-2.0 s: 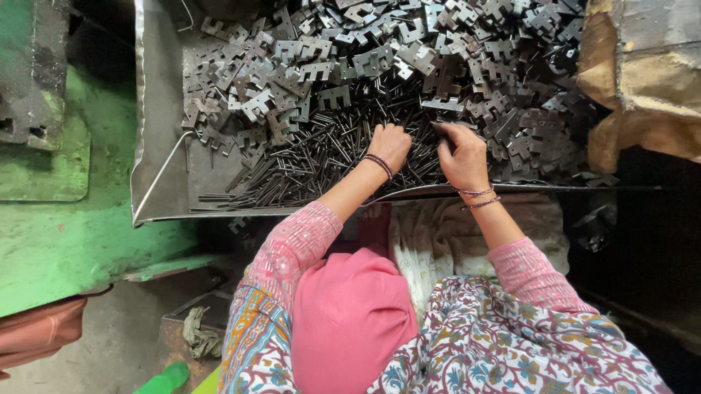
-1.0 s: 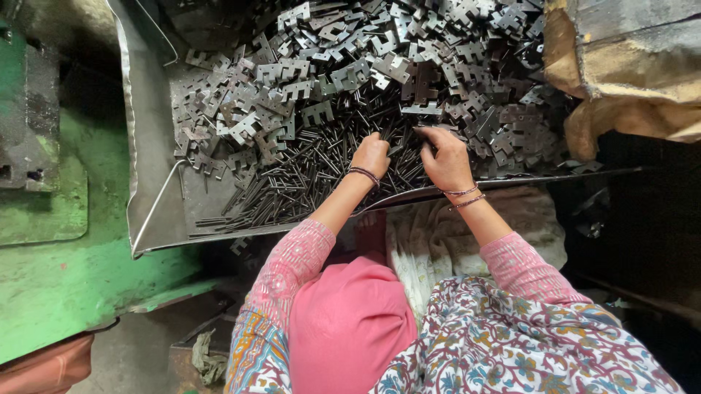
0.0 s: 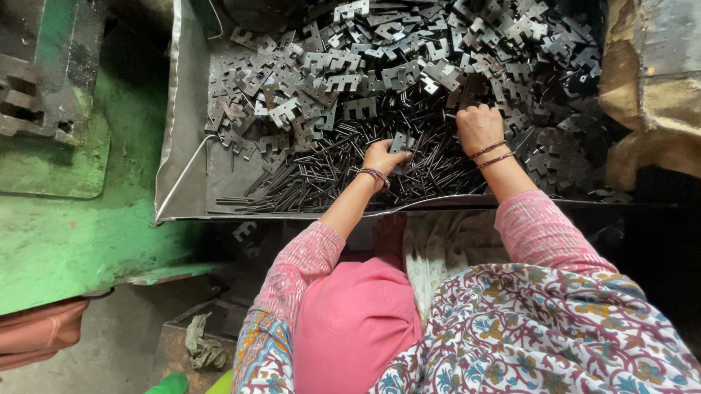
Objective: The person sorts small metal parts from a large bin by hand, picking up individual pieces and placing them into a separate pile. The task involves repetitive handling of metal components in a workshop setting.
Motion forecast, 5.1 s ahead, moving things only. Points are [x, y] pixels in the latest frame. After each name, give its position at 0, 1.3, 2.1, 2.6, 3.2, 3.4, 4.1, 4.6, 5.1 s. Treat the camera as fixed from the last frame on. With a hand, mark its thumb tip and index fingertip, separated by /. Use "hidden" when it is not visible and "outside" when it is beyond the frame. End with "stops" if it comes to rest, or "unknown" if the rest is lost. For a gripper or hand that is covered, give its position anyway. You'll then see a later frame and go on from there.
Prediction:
grey notched hinge plate: [401, 144] [399, 158] [403, 143] [410, 139] outside outside hidden hidden hidden
dark notched hinge plate: [452, 114] [406, 141] hidden hidden hidden hidden hidden hidden hidden
left hand: [409, 155]/[406, 148] [394, 135]/[404, 142] [408, 152]/[409, 127] [410, 135]/[415, 126] [408, 127]/[421, 130] [409, 133]/[419, 136] [305, 123]/[303, 118] [298, 105]/[298, 84] [306, 116]/[300, 109]
right hand: [466, 123]/[465, 122] [423, 138]/[411, 124] [411, 167]/[416, 137] [421, 156]/[422, 128] outside outside [434, 169]/[432, 158] stops

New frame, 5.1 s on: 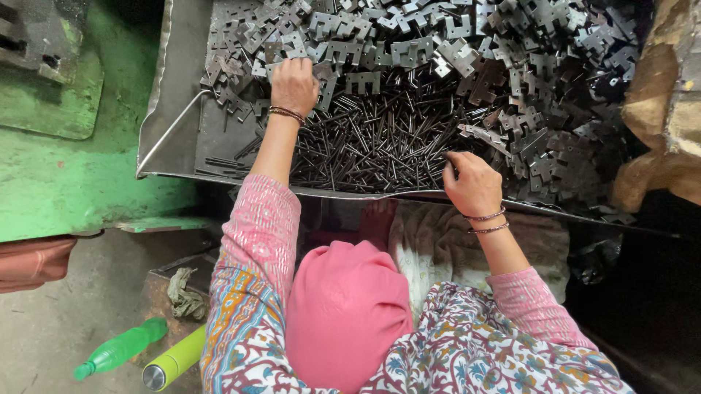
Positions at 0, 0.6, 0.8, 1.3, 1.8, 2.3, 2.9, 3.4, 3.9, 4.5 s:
silver notched hinge plate: hidden [419, 114] [421, 111] [415, 117] [409, 123] [409, 126] [418, 124] [420, 119] [413, 120] [411, 121]
left hand: [317, 81]/[311, 73] [418, 137]/[424, 132] [415, 138]/[426, 134] [420, 135]/[429, 131] [412, 117]/[416, 118] [412, 124]/[417, 120] [425, 128]/[427, 114] [424, 132]/[427, 114] [422, 126]/[421, 119] [416, 120]/[418, 114]
right hand: [448, 165]/[446, 155] [450, 164]/[449, 154] [453, 163]/[452, 155] [460, 161]/[461, 152] [501, 140]/[506, 127] [503, 138]/[506, 132] [504, 139]/[506, 130] [506, 140]/[507, 128] [481, 151]/[486, 132] [470, 151]/[473, 130]

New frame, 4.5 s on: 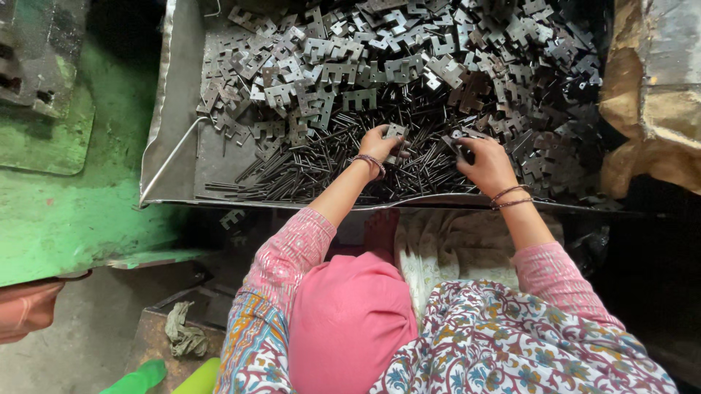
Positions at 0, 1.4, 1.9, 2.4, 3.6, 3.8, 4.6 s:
silver notched hinge plate: [395, 138] [401, 138] [406, 143] [402, 142] [465, 105] [605, 41] hidden
left hand: [400, 136]/[402, 131] [399, 131]/[404, 127] [397, 118]/[408, 128] [393, 119]/[405, 127] [408, 113]/[421, 115] [409, 113]/[421, 118] [411, 134]/[419, 134]
right hand: [455, 159]/[455, 140] [415, 149]/[419, 129] [425, 135]/[425, 124] [418, 138]/[417, 126] [475, 114]/[469, 98] [617, 50]/[614, 32] [615, 74]/[629, 49]

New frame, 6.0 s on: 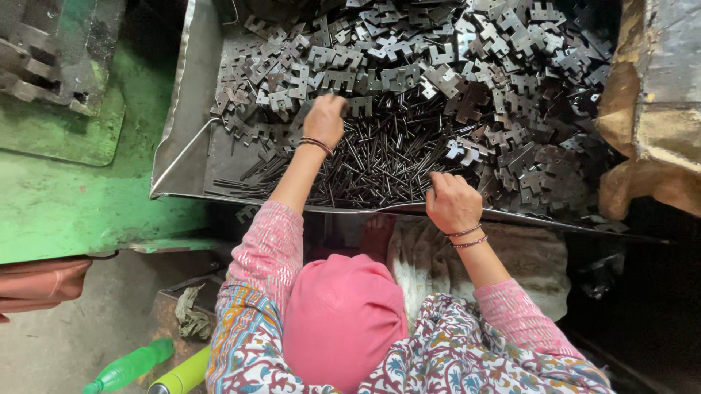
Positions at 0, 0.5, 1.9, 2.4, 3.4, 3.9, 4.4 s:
blue-grey notched hinge plate: hidden hidden [403, 135] [393, 119] [397, 134] [398, 141] [396, 153]
left hand: [334, 115]/[342, 108] [344, 112]/[346, 101] [395, 131]/[397, 130] [401, 129]/[392, 126] [390, 156]/[399, 149] [402, 147]/[403, 134] [399, 140]/[404, 139]
right hand: [433, 186]/[431, 176] [432, 186]/[429, 178] [436, 183]/[437, 175] [438, 183]/[436, 174] [438, 183]/[436, 175] [471, 149]/[473, 140] [429, 141]/[426, 132]

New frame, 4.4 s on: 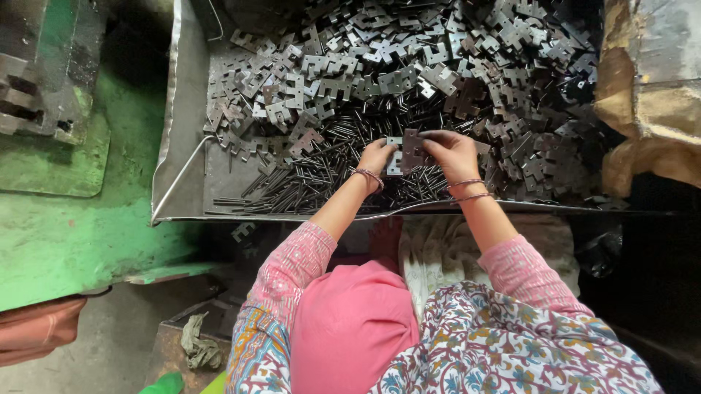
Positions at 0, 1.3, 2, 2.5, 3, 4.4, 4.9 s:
blue-grey notched hinge plate: [394, 156] [401, 136] outside hidden hidden hidden hidden
left hand: [396, 143]/[400, 142] [402, 141]/[406, 136] [415, 150]/[421, 145] [374, 138]/[373, 134] [297, 93]/[296, 82] [375, 142]/[383, 131] [383, 151]/[397, 139]
right hand: [427, 141]/[423, 133] [405, 159]/[413, 136] outside [549, 111]/[545, 93] [449, 168]/[448, 157] [446, 172]/[446, 163] [450, 173]/[450, 163]

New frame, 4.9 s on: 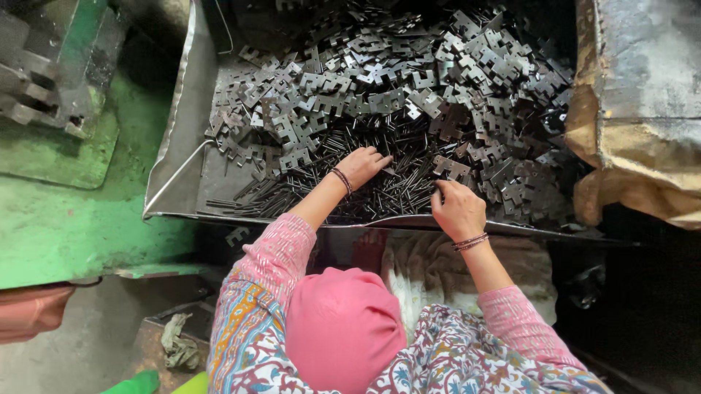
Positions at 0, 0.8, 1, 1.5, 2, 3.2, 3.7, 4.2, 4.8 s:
silver notched hinge plate: hidden hidden hidden hidden [379, 154] [387, 161] [388, 165] [389, 163] [396, 154]
brownish notched hinge plate: [451, 167] [451, 167] [451, 167] [451, 167] [452, 169] [444, 163] [407, 164] hidden hidden
left hand: [376, 166]/[389, 157] [376, 162]/[388, 158] [363, 162]/[373, 156] [366, 179]/[370, 174] [381, 167]/[380, 158] [394, 161]/[393, 154] [382, 145]/[391, 150] [379, 144]/[390, 148] [391, 150]/[398, 148]
right hand: [436, 190]/[436, 181] [443, 185]/[444, 180] [443, 186]/[444, 180] [447, 187]/[449, 180] [469, 172]/[469, 159] [451, 182]/[451, 169] [410, 169]/[411, 153] [399, 161]/[399, 149] [400, 167]/[403, 149]

